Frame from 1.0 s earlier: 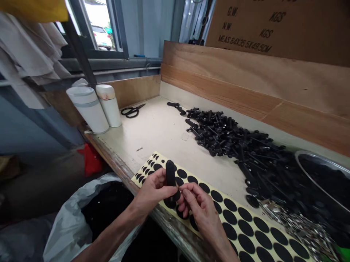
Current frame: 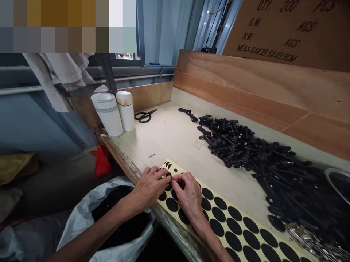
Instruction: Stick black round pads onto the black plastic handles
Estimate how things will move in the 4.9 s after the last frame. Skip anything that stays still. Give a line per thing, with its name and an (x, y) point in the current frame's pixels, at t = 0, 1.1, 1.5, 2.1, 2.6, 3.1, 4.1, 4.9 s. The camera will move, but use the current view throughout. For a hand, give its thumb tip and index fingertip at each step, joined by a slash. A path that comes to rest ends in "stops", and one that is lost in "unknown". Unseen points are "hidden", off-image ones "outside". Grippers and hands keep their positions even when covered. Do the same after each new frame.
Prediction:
black plastic handle: hidden hidden hidden hidden hidden hidden (210, 162) (210, 182)
black plastic handle: hidden hidden hidden hidden hidden hidden (218, 153) (206, 159)
black round pad: hidden (172, 178) (172, 177) (173, 177) (190, 179) (209, 186) (251, 190) (235, 172)
left hand: (166, 184)/(171, 181) (166, 182)/(170, 177) (174, 172)/(173, 172) (173, 171)/(174, 173) (188, 170)/(186, 174) (207, 184)/(204, 188) (213, 168)/(220, 166) (211, 181)/(204, 173)
right hand: (176, 180)/(174, 181) (180, 181)/(176, 183) (180, 182)/(177, 184) (179, 182)/(176, 183) (198, 183)/(199, 187) (229, 188)/(222, 181) (266, 200)/(260, 206) (231, 187)/(238, 181)

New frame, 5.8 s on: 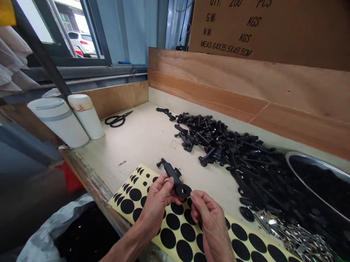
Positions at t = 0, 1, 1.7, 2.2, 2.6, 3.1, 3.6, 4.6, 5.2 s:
black plastic handle: (175, 180) (175, 181) (175, 181) (176, 181) (177, 183) (176, 188) (91, 213) hidden hidden
black round pad: (184, 191) (183, 193) (183, 192) (184, 193) (185, 194) (185, 203) hidden hidden hidden
black round pad: hidden hidden hidden hidden hidden hidden (150, 230) (139, 218) (169, 197)
left hand: (175, 177)/(178, 180) (175, 178)/(178, 179) (175, 178)/(180, 178) (183, 187)/(180, 177) (184, 192)/(182, 182) (183, 194)/(181, 182) (90, 224)/(97, 209) (139, 224)/(142, 212) (163, 192)/(161, 200)
right hand: (192, 191)/(191, 204) (189, 192)/(188, 202) (189, 192)/(189, 202) (191, 192)/(189, 201) (194, 197)/(190, 199) (197, 191)/(187, 189) (163, 202)/(157, 202) (150, 211)/(149, 218) (178, 199)/(175, 200)

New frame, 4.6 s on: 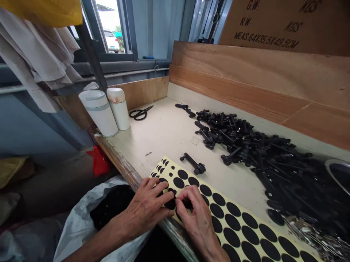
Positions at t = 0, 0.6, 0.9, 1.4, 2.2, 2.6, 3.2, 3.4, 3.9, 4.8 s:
black plastic handle: (192, 162) (192, 162) (192, 162) (205, 160) (209, 174) stops
black round pad: (172, 203) (203, 187) (218, 189) (245, 179) (229, 183) (218, 185) stops
left hand: (170, 208)/(173, 198) (197, 182)/(195, 189) (211, 176)/(208, 191) (211, 164)/(209, 164) (215, 172)/(211, 175) (214, 172)/(210, 174) (212, 172)/(210, 174) (212, 172)/(210, 174) (212, 172)/(210, 174) (215, 173)/(212, 174)
right hand: (180, 198)/(179, 204) (211, 190)/(205, 192) (223, 191)/(222, 199) (252, 186)/(247, 196) (239, 187)/(235, 198) (224, 187)/(221, 199) stops

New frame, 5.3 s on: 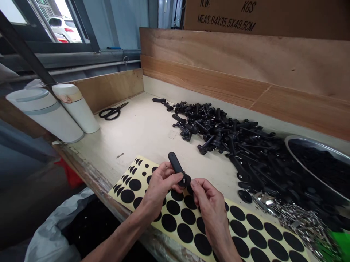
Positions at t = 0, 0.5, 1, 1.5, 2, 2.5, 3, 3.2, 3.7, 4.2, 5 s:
black plastic handle: (178, 169) (179, 168) (178, 170) (152, 180) hidden hidden hidden hidden hidden hidden hidden
black round pad: (185, 180) (187, 181) (185, 181) (159, 194) hidden hidden hidden hidden hidden hidden hidden
black round pad: hidden hidden hidden hidden (122, 201) (122, 201) (122, 201) (127, 193) (129, 202) (178, 191) (232, 175)
yellow sheet of black pads: (197, 213) (197, 213) (197, 213) (197, 213) (197, 213) (197, 213) (197, 213) (187, 201) (196, 209) stops
left hand: (184, 173)/(181, 169) (188, 178)/(182, 171) (183, 173)/(180, 169) (161, 183)/(159, 179) (96, 207)/(106, 196) (130, 203)/(134, 189) (131, 204)/(133, 192) (127, 203)/(126, 187) (125, 196)/(127, 199) (173, 188)/(173, 189) (213, 143)/(207, 149)
right hand: (192, 180)/(191, 192) (192, 184)/(191, 188) (202, 174)/(193, 177) (162, 195)/(165, 193) (143, 194)/(141, 191) (138, 187)/(138, 191) (137, 193)/(137, 197) (136, 194)/(136, 202) (140, 198)/(142, 205) (189, 189)/(188, 196) (242, 182)/(238, 189)

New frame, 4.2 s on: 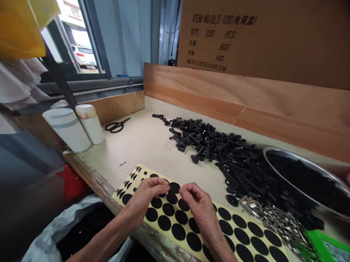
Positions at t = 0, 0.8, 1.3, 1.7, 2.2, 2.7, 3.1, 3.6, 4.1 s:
black plastic handle: hidden (200, 153) (181, 174) stops
black round pad: (173, 188) (215, 175) (190, 182) stops
left hand: (170, 187)/(169, 189) (203, 153)/(199, 158) (185, 173)/(184, 176) (185, 172)/(185, 175) (185, 173)/(186, 176) (184, 172)/(185, 176) (184, 172)/(185, 177) (186, 173)/(186, 176) (189, 178)/(187, 175)
right hand: (182, 187)/(182, 195) (222, 181)/(220, 188) (197, 184)/(197, 194) (195, 183)/(193, 191) stops

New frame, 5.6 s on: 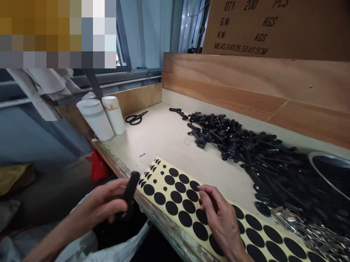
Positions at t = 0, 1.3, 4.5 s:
black round pad: (160, 198) (146, 195) hidden
left hand: (129, 201)/(136, 182) (140, 195)/(144, 197) (206, 142)/(201, 139)
right hand: (201, 192)/(198, 191) (152, 198)/(150, 200) unknown

